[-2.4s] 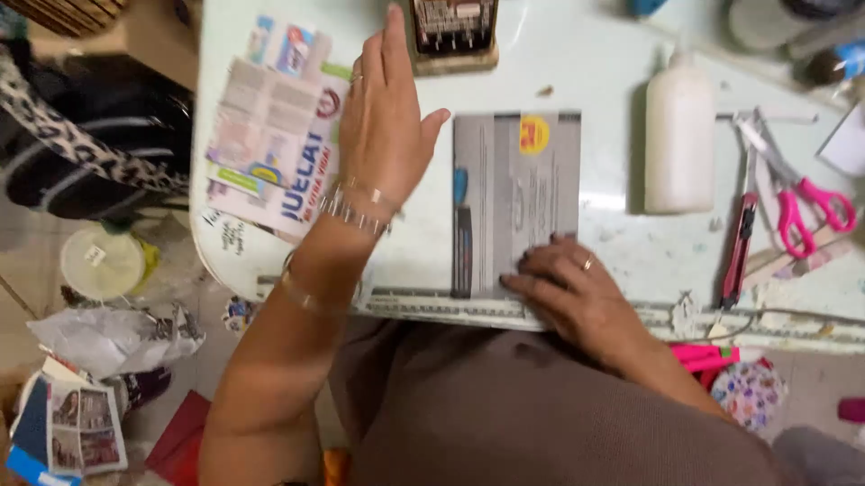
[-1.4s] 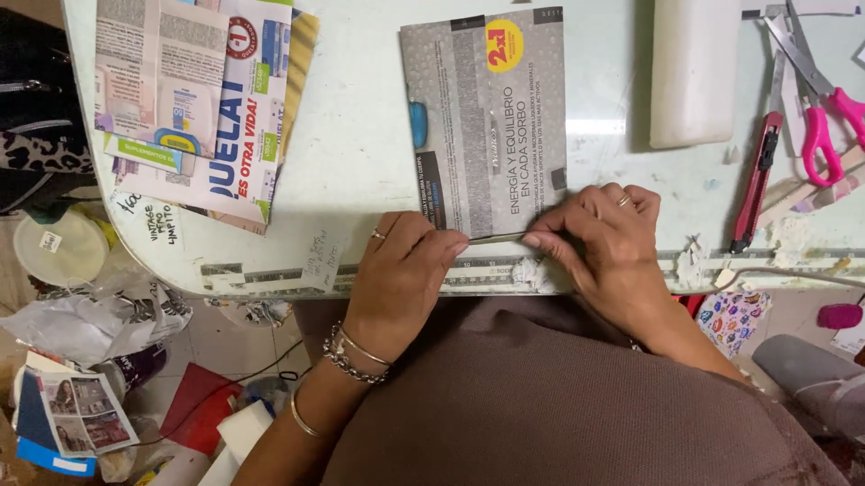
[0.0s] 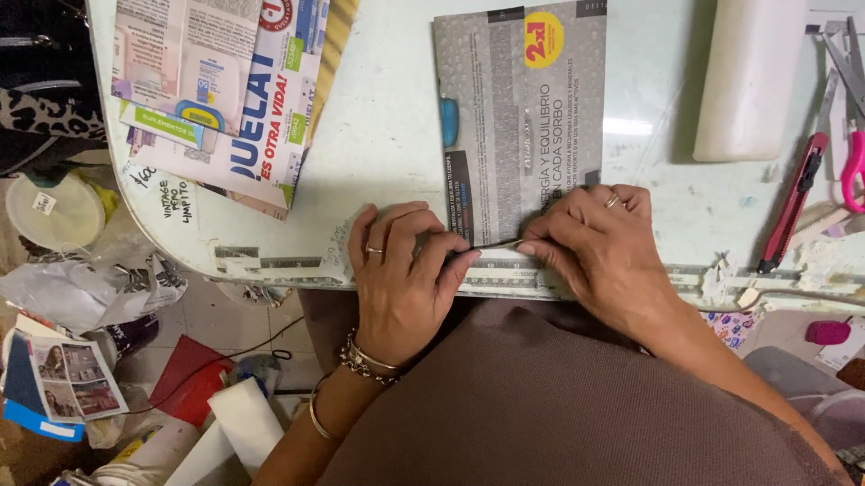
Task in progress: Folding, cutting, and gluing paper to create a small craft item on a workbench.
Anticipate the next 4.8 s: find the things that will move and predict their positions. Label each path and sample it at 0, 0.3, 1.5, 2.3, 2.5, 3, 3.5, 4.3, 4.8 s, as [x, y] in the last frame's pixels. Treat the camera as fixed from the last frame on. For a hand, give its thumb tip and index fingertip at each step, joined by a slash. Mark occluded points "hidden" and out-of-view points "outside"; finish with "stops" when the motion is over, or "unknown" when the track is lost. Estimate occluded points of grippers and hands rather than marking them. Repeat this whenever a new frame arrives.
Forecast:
gray printed paper flyer: [522, 128] [520, 126] [521, 124] [517, 127] [520, 129] [516, 134] [518, 135] [552, 149] [527, 139]
left hand: [478, 245]/[455, 246] [472, 242]/[445, 246] [543, 299]/[534, 244] [524, 258]/[520, 245] [515, 264]/[506, 254] [491, 259]/[505, 254] [468, 259]/[494, 236] [431, 257]/[468, 226] [467, 274]/[440, 246]
right hand: [521, 246]/[528, 233] [518, 237]/[527, 230] [572, 242]/[587, 235] [578, 236]/[573, 224] [539, 254]/[549, 246] [521, 247]/[544, 248] [561, 241]/[576, 249] [614, 237]/[630, 242] [603, 258]/[583, 246]

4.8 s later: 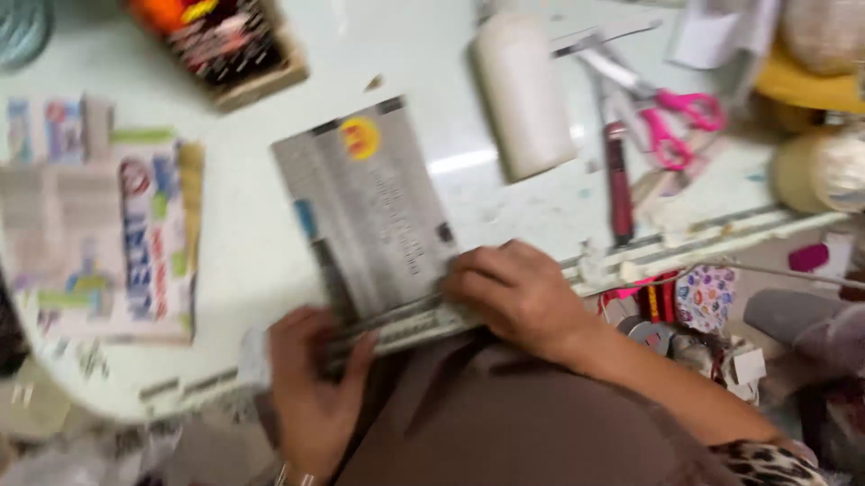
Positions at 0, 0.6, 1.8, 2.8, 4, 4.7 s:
gray printed paper flyer: [369, 213] [346, 214] [307, 198] [313, 203] [326, 214] [298, 362]
pink-handled scissors: [651, 105] [651, 105] [704, 126] [479, 318] [478, 292] [547, 305]
left hand: [368, 340]/[335, 324] [395, 284]/[378, 250] [403, 260]/[392, 224] [410, 246]/[406, 208] [423, 252]/[417, 218] [183, 311]/[209, 315]
right hand: [458, 290]/[447, 283] [517, 275]/[506, 220] [698, 138]/[690, 114] [478, 377]/[451, 296] [464, 347]/[450, 275] [536, 375]/[516, 275]

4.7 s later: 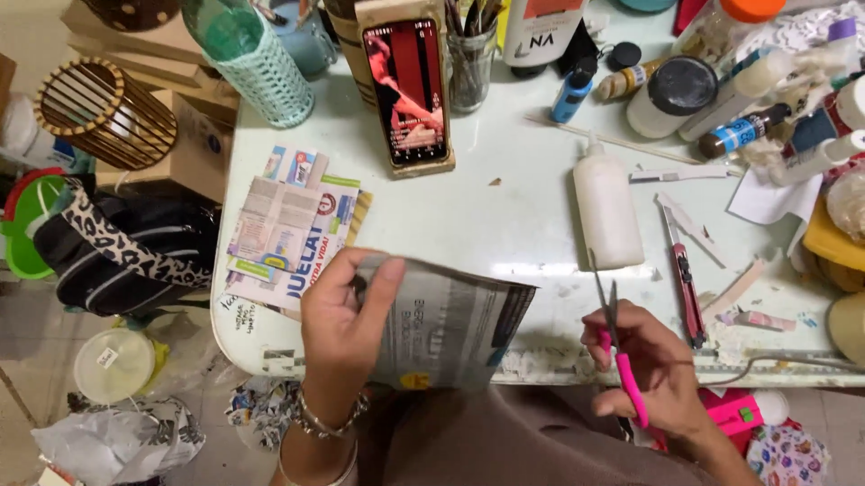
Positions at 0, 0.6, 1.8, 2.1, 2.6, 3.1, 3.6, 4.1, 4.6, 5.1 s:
gray printed paper flyer: [443, 324] [468, 320] [482, 324] [483, 323] [463, 291] [495, 305] [499, 304] [500, 311] stops
pink-handled scissors: [616, 344] [581, 351] [581, 344] [581, 343] [619, 317] [611, 275] [601, 277] stops
left hand: [396, 268]/[400, 280] [432, 261]/[414, 287] [447, 262]/[428, 285] [448, 261]/[426, 285] [402, 253]/[377, 219] [434, 307]/[429, 283] [433, 296]/[437, 271] [439, 299]/[433, 282] [436, 295]/[437, 273] [461, 299]/[441, 281]
right hand: [597, 408]/[592, 327] [570, 402]/[568, 345] [573, 396]/[568, 342] [570, 397]/[568, 342] [580, 371]/[596, 312] [557, 319]/[589, 283] [558, 324]/[583, 297] [566, 329]/[583, 287] [563, 329]/[583, 291] [561, 331]/[581, 299]

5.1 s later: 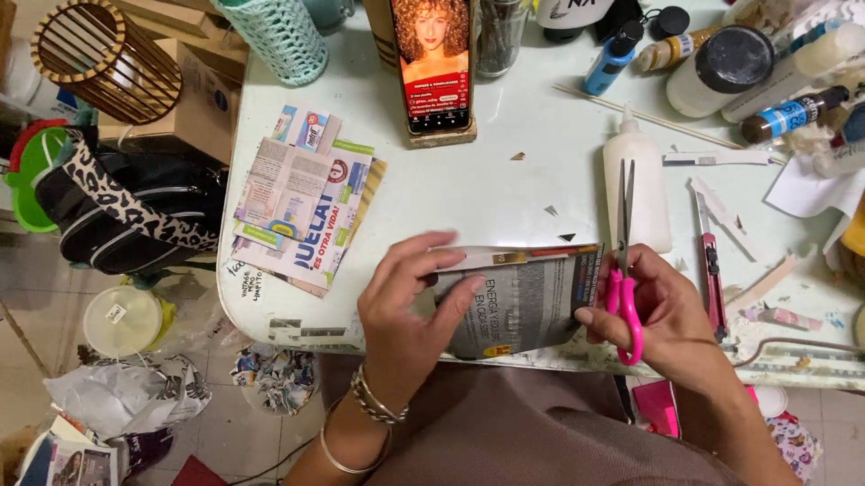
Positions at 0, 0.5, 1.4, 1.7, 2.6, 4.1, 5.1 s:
gray printed paper flyer: [516, 300] [497, 302] [493, 321] [495, 320] [509, 319] [539, 317] [554, 321]
pink-handled scissors: [623, 267] [601, 279] [622, 297] [625, 297] [619, 290] stops
left hand: [479, 279]/[459, 259] [485, 279]/[471, 245] [484, 273]/[479, 255] [488, 275]/[484, 259] [508, 280]/[507, 259] [536, 283]/[532, 262] [552, 290]/[547, 264]
right hand: [580, 317]/[603, 285] [561, 328]/[578, 294] [643, 314]/[643, 279] [643, 318]/[641, 277] [641, 302]/[638, 279] [632, 301]/[633, 277] [632, 297]/[634, 280]

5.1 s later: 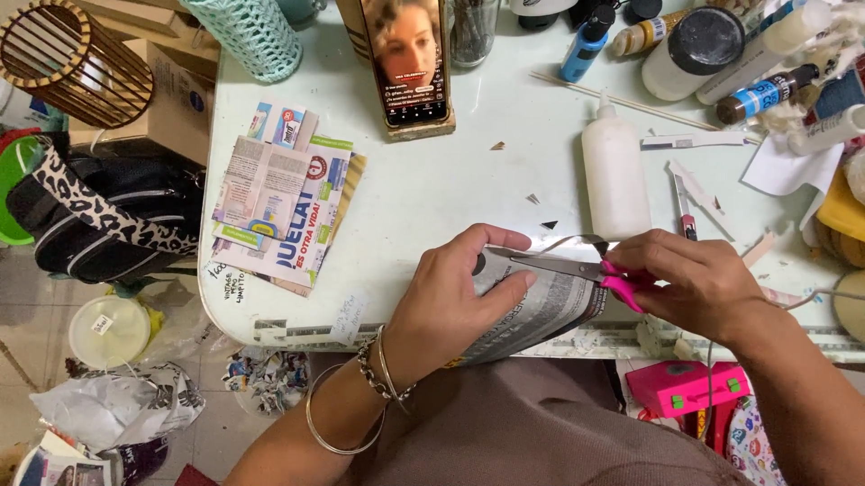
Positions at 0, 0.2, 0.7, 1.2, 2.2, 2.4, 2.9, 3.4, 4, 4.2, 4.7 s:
gray printed paper flyer: [534, 308] [541, 310] [542, 310] [531, 307] [536, 309] [535, 309] [527, 301] [409, 301] [414, 292] [436, 275] [435, 227]
pink-handled scissors: [595, 271] [592, 272] [590, 272] [605, 273] [590, 271] [590, 271] [637, 218] [717, 226] [698, 217] [688, 211] [683, 203]
thin gray paper strip: [568, 242] [573, 232] [571, 225] [551, 246] [552, 236] [552, 236] [612, 237] [738, 188] [732, 183] stops
left hand: [530, 277]/[525, 251] [536, 280]/[532, 254] [539, 280]/[535, 251] [521, 269]/[520, 233] [538, 279]/[531, 237] [538, 280]/[531, 239] [527, 276]/[513, 218] [497, 294]/[508, 263] [493, 327]/[486, 288] [484, 320]/[501, 301] [463, 309]/[476, 290]
right hand: [612, 281]/[613, 264] [606, 285]/[607, 264] [603, 283]/[606, 262] [637, 281]/[629, 263] [612, 277]/[606, 260] [618, 274]/[608, 262] [647, 244]/[658, 214] [714, 275]/[726, 271] [706, 267]/[714, 258] [700, 291]/[686, 249] [730, 208]/[719, 217]

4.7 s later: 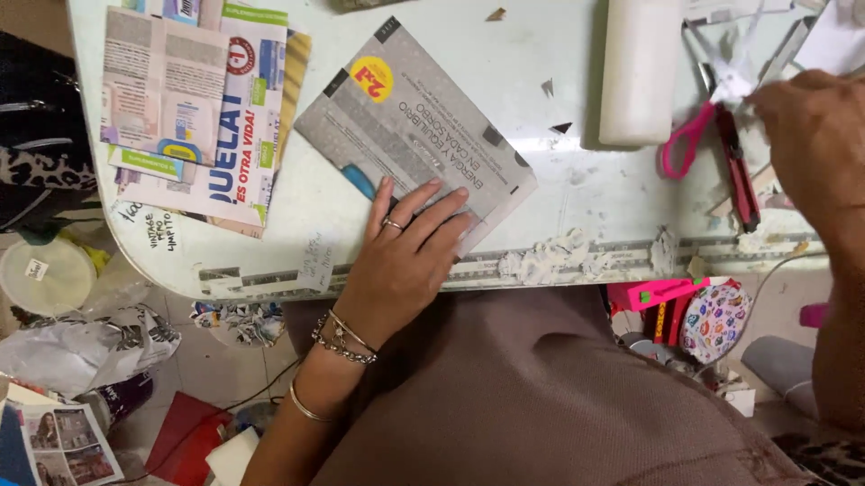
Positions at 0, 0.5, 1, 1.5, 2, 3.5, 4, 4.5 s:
white glue bottle: [641, 70] [641, 70] [759, 95] [764, 139] [647, 297] [609, 307] [586, 321] [636, 253]
left hand: [456, 241]/[472, 219] [452, 249]/[469, 220] [467, 260]/[467, 205] [445, 243]/[469, 204] [440, 233]/[466, 199] [442, 238]/[465, 197] [440, 236]/[463, 197] [449, 242]/[471, 200]
right hand: [773, 98]/[754, 110] [592, 149]/[641, 45] [814, 111]/[796, 121] [805, 129]/[762, 96] [605, 295]/[632, 257] [605, 281]/[609, 254] [563, 333]/[578, 269] [599, 256]/[636, 218]

